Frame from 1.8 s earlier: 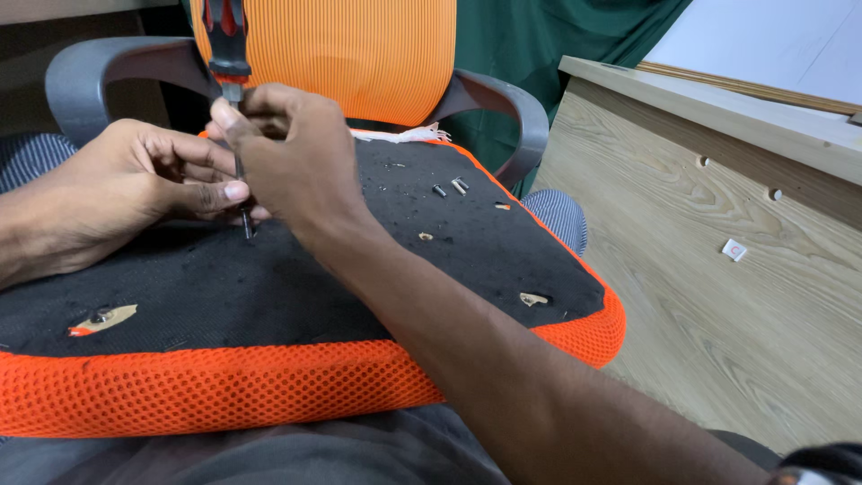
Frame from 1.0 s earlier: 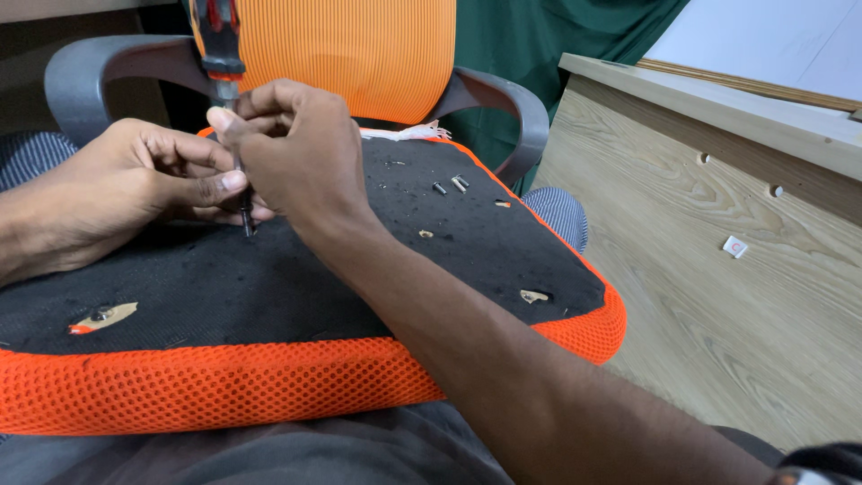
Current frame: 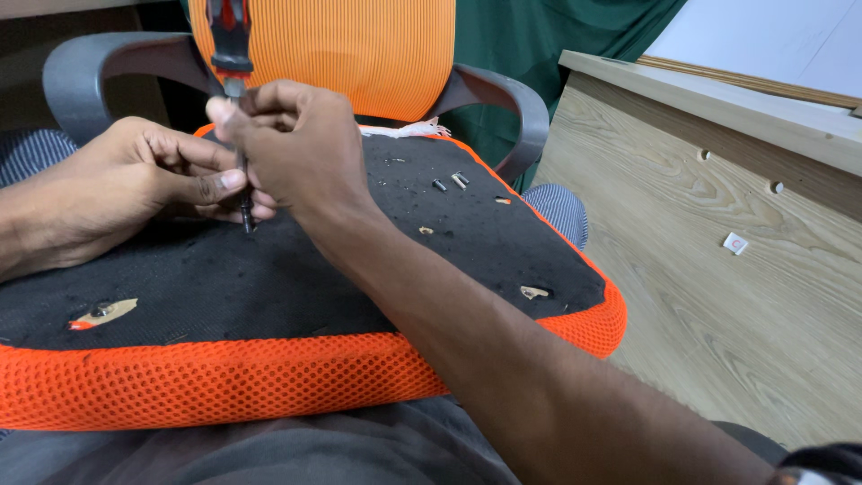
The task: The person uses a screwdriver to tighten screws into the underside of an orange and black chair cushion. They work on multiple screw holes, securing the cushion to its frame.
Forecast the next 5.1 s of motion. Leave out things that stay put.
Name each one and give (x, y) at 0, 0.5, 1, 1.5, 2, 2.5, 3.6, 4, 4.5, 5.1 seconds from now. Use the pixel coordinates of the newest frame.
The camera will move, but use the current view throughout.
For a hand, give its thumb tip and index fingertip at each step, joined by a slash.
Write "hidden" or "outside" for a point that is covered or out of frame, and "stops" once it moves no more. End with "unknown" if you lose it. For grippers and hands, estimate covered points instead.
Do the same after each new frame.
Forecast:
right hand: (220, 111)/(234, 124) (222, 102)/(229, 116) (233, 104)/(230, 130) (235, 113)/(235, 113) (228, 100)/(224, 98) (218, 104)/(227, 133) (228, 95)/(244, 88) (230, 108)/(231, 126) (213, 103)/(211, 108) (227, 114)/(225, 121)

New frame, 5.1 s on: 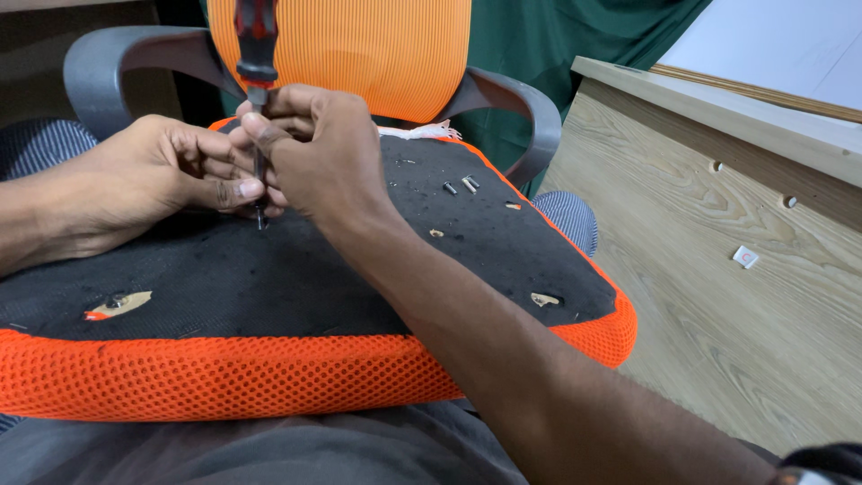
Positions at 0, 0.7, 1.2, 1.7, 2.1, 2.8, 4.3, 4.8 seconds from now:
left hand: (254, 184)/(273, 185) (252, 184)/(274, 180) (255, 181)/(274, 186) (253, 187)/(276, 189) (252, 186)/(272, 188) (248, 184)/(271, 186) (239, 197)/(256, 182) (258, 192)/(268, 198)
right hand: (246, 110)/(243, 117) (248, 111)/(252, 133) (249, 109)/(250, 123) (247, 113)/(248, 125) (243, 129)/(272, 134) (240, 107)/(240, 108) (239, 125)/(252, 132) (255, 129)/(255, 118)

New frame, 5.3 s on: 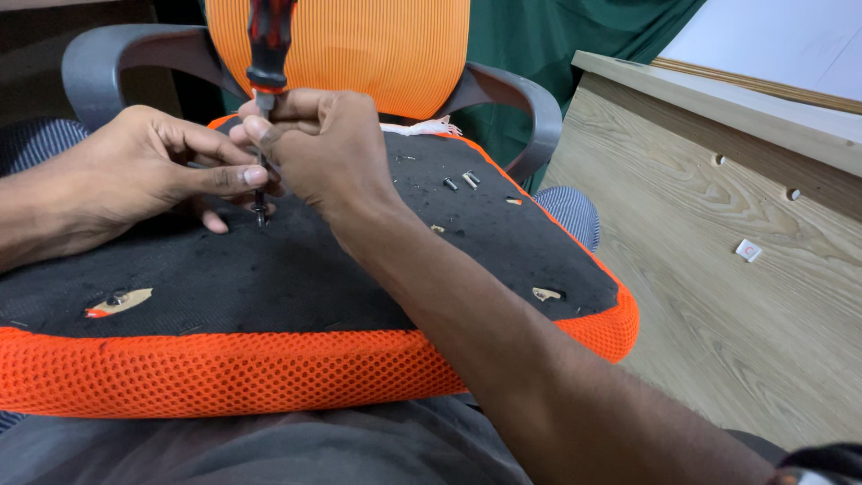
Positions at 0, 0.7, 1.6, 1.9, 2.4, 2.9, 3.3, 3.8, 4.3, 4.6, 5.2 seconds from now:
red and black screwdriver: (265, 96) (260, 98) (262, 100) (273, 92) (271, 94) (273, 97) (279, 100) (288, 104) (276, 103) stops
right hand: (242, 121)/(244, 115) (247, 127)/(262, 127) (250, 129)/(255, 131) (251, 121)/(259, 121) (277, 105)/(263, 99) (266, 130)/(270, 119) (264, 119)/(259, 107) (262, 123)/(263, 128) (261, 129)/(268, 141) (268, 130)/(263, 113) (266, 140)/(280, 132)

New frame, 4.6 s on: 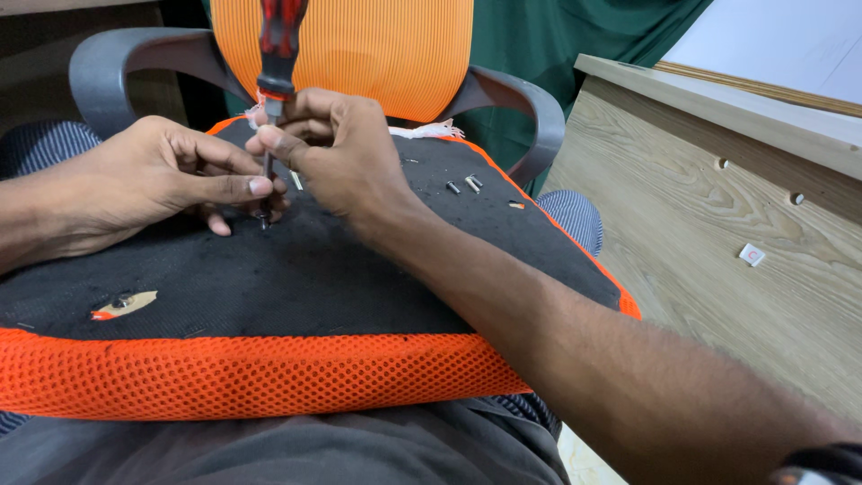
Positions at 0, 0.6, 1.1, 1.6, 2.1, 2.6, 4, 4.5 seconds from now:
red and black screwdriver: (273, 102) (269, 105) (268, 106) (260, 105) (260, 104) (256, 106) (267, 110) (271, 110)
right hand: (263, 132)/(257, 115) (260, 141)/(275, 133) (255, 140)/(264, 129) (253, 135)/(253, 126) (262, 137)/(247, 125) (252, 143)/(246, 126) (257, 143)/(270, 138) (261, 138)/(258, 122)

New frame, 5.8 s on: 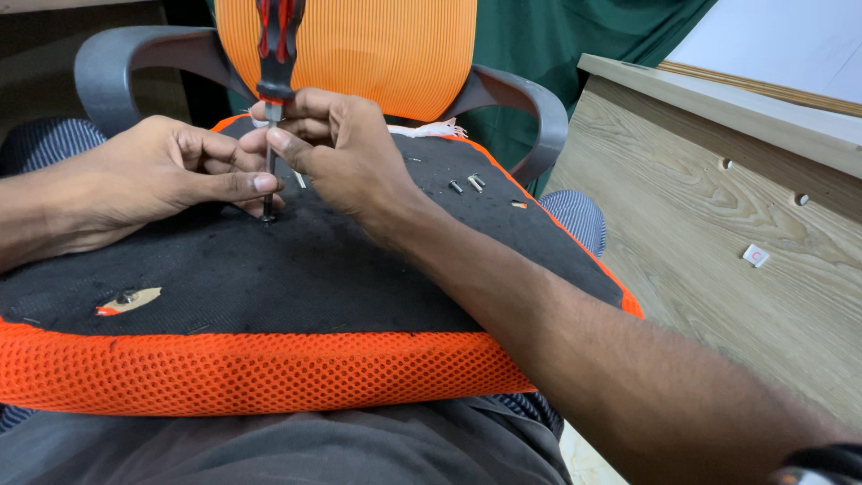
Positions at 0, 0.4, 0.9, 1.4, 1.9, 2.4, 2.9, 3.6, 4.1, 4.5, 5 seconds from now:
right hand: (269, 135)/(259, 114) (262, 137)/(262, 120) (257, 143)/(268, 132) (259, 148)/(279, 140) (263, 150)/(280, 143) (262, 142)/(277, 140) (265, 148)/(279, 140) (258, 138)/(258, 124) (265, 150)/(269, 137) (267, 157)/(280, 146) (269, 156)/(273, 140)

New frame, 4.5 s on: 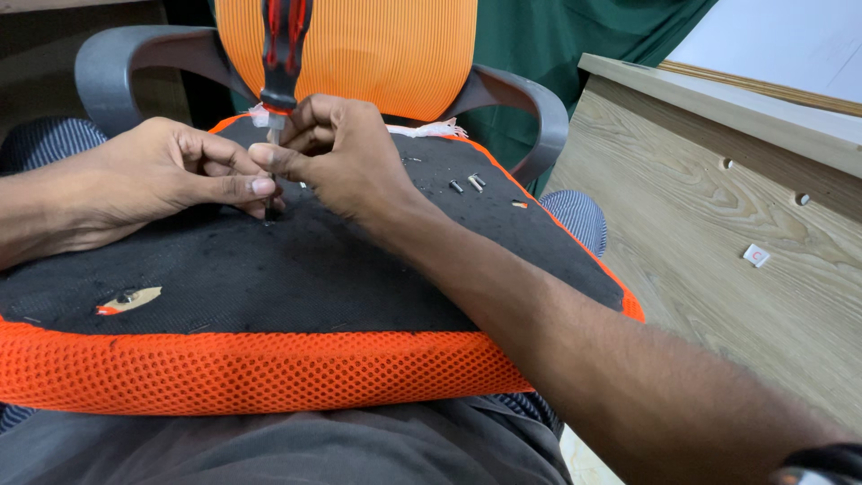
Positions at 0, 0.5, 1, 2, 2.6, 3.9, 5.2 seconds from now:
red and black screwdriver: (277, 115) (277, 115) (285, 104) (259, 102) (256, 100) (516, 136) (508, 134)
silver screw: (303, 185) (303, 185) (303, 185) hidden hidden hidden (269, 180)
left hand: (267, 182)/(273, 195) (269, 186)/(270, 206) (271, 193)/(273, 205) (252, 197)/(260, 200) (257, 198)/(264, 201) (317, 229)/(325, 191) (248, 174)/(249, 173)
right hand: (267, 157)/(280, 146) (268, 156)/(273, 140) (288, 67)/(265, 60) (227, 56)/(232, 65) (228, 69)/(231, 58) (490, 126)/(492, 146) (499, 116)/(492, 140)

